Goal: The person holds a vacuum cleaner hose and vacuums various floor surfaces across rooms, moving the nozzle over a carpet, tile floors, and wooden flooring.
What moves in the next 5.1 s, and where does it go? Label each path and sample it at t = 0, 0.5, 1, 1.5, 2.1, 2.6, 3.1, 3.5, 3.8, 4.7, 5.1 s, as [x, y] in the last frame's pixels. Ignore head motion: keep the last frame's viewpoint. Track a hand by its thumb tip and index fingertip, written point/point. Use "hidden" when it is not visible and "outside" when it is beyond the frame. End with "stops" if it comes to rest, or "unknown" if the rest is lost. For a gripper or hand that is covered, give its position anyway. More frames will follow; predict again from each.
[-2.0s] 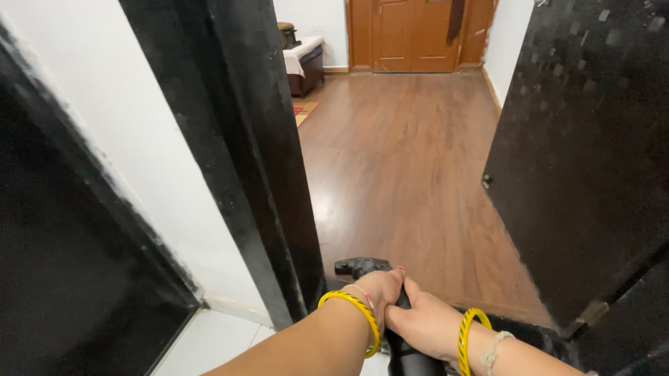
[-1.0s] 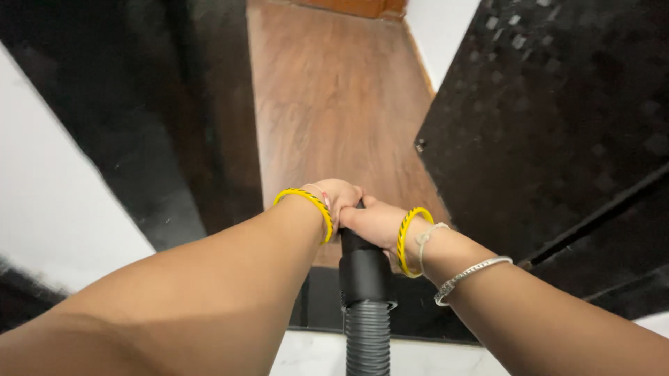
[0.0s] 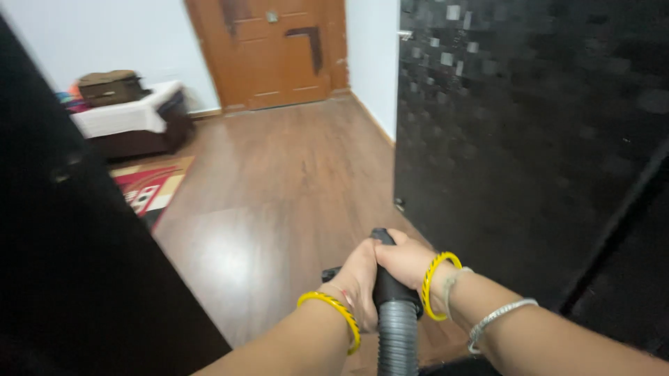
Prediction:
black vacuum wand with grey ribbed hose and floor nozzle: [392, 284] [390, 253] [344, 276] [405, 223] [375, 180] [354, 121] [339, 120] [296, 123] [272, 125] [253, 117] [253, 113]
left hand: [389, 239]/[402, 262] [376, 218]/[390, 229] [336, 236]/[348, 247] [386, 190]/[403, 211] [353, 158]/[370, 162] [340, 106]/[349, 106] [328, 106]/[335, 106] [284, 107]/[292, 108] [256, 107]/[267, 108] [242, 105]/[254, 109] [243, 101]/[252, 105]
right hand: [376, 249]/[372, 239] [371, 218]/[370, 236] [331, 231]/[344, 234] [379, 191]/[380, 208] [351, 164]/[362, 158] [337, 112]/[342, 122] [329, 111]/[325, 116] [280, 112]/[284, 118] [262, 120]/[260, 124] [242, 104]/[248, 106] [242, 100]/[251, 100]

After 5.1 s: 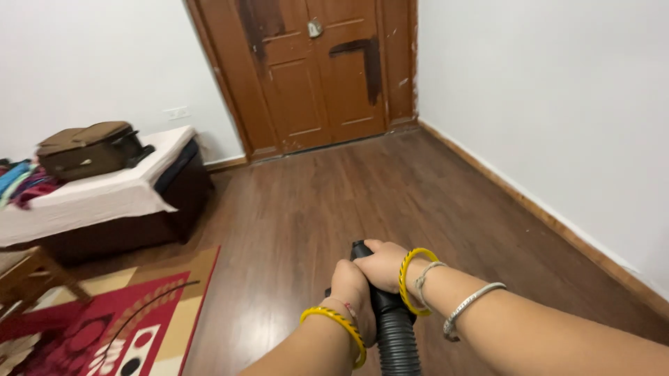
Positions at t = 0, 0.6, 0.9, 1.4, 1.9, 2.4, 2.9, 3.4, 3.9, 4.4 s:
black vacuum wand with grey ribbed hose and floor nozzle: [386, 301] [362, 220] [344, 206] [319, 221] [296, 215] [305, 233] [200, 242] [188, 238] [213, 227] [248, 208]
left hand: [357, 267]/[381, 276] [344, 188]/[363, 197] [328, 180]/[346, 190] [305, 202]/[320, 207] [286, 195]/[297, 200] [289, 200]/[305, 216] [181, 200]/[205, 225] [176, 193]/[192, 211] [207, 191]/[222, 207] [245, 178]/[261, 192]
right hand: [354, 266]/[363, 244] [343, 192]/[353, 190] [328, 180]/[338, 180] [304, 195]/[321, 179] [281, 191]/[297, 190] [293, 200]/[313, 195] [193, 211]/[213, 225] [185, 211]/[197, 216] [203, 203]/[223, 206] [237, 184]/[251, 188]

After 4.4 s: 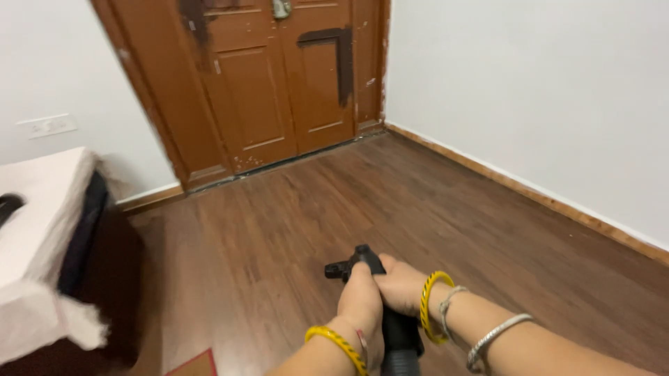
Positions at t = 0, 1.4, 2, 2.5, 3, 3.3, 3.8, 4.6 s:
black vacuum wand with grey ribbed hose and floor nozzle: [397, 326] [446, 169] [419, 152] [369, 120] [332, 117] [326, 110] [332, 111] [319, 123]
left hand: [365, 263]/[393, 280] [432, 136]/[445, 142] [410, 117]/[416, 127] [354, 97]/[363, 101] [319, 95]/[328, 99] [315, 88]/[323, 94] [325, 88]/[335, 100] [317, 105]/[321, 113]
right hand: [357, 281]/[365, 275] [424, 148]/[416, 149] [396, 139]/[389, 138] [352, 109]/[352, 118] [318, 105]/[322, 111] [314, 97]/[319, 103] [323, 93]/[325, 98] [306, 95]/[312, 102]

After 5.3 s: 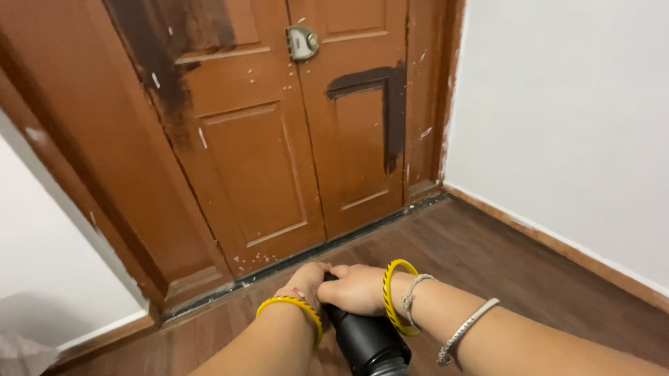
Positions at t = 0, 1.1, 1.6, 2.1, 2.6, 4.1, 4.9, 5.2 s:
black vacuum wand with grey ribbed hose and floor nozzle: [359, 328] [291, 354] outside outside outside outside outside outside
left hand: [328, 262]/[343, 274] [285, 269]/[293, 286] [219, 319]/[235, 334] [145, 349]/[165, 364] [129, 374]/outside outside outside [17, 359]/[35, 373]
right hand: [323, 297]/[327, 289] [244, 308]/[267, 285] outside/[201, 361] outside outside outside outside outside

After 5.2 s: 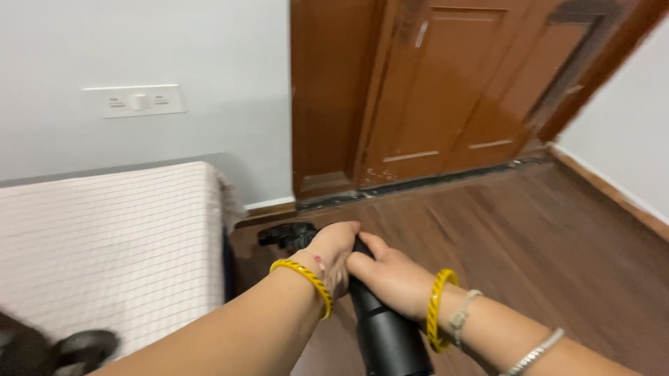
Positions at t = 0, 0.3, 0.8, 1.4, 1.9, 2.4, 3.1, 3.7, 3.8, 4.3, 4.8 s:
black vacuum wand with grey ribbed hose and floor nozzle: [378, 319] [462, 325] [483, 304] [506, 207] [534, 205] [547, 196] [603, 167] outside outside [638, 123] [616, 125]
left hand: [357, 221]/[369, 237] [445, 233]/[449, 242] [518, 245]/[519, 266] [553, 178]/[550, 191] [568, 161]/[564, 199] [573, 154]/[564, 183] [610, 117]/[617, 153] outside outside [642, 83]/[639, 114] [622, 90]/[617, 116]
right hand: [350, 259]/[355, 236] [445, 259]/[432, 252] [492, 250]/[481, 245] [541, 180]/[532, 174] [555, 172]/[552, 172] [575, 162]/[570, 166] [614, 129]/[604, 144] outside/[657, 119] outside/[653, 114] [643, 95]/[627, 112] [620, 105]/[615, 112]

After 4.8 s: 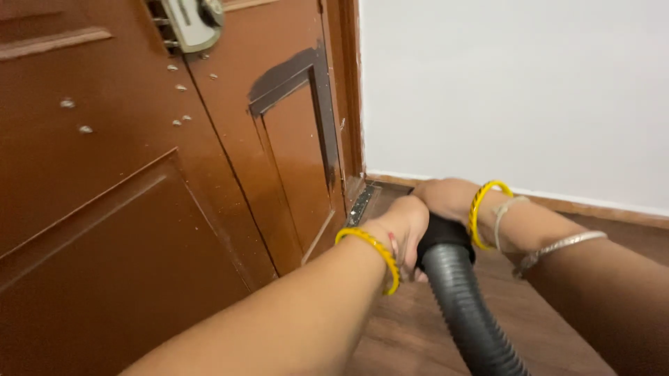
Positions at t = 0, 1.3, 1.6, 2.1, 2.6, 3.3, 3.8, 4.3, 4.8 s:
black vacuum wand with grey ribbed hose and floor nozzle: [441, 238] [440, 187] [440, 168] [458, 177] [597, 159] [602, 110] [575, 86] [574, 85] [558, 116]
left hand: [412, 197]/[433, 228] [451, 163]/[445, 177] [430, 168]/[424, 170] [435, 179]/[429, 179] [582, 122]/[609, 148] [530, 96]/[542, 108] [510, 89]/[518, 87] [518, 91]/[523, 91] [514, 108]/[517, 119]
right hand: [419, 204]/[419, 206] [432, 152]/[437, 150] [435, 147]/[429, 145] [458, 146]/[454, 147] [572, 127]/[559, 140] [552, 86]/[545, 94] [541, 74]/[521, 83] [602, 73]/[546, 78] [595, 103]/[535, 101]

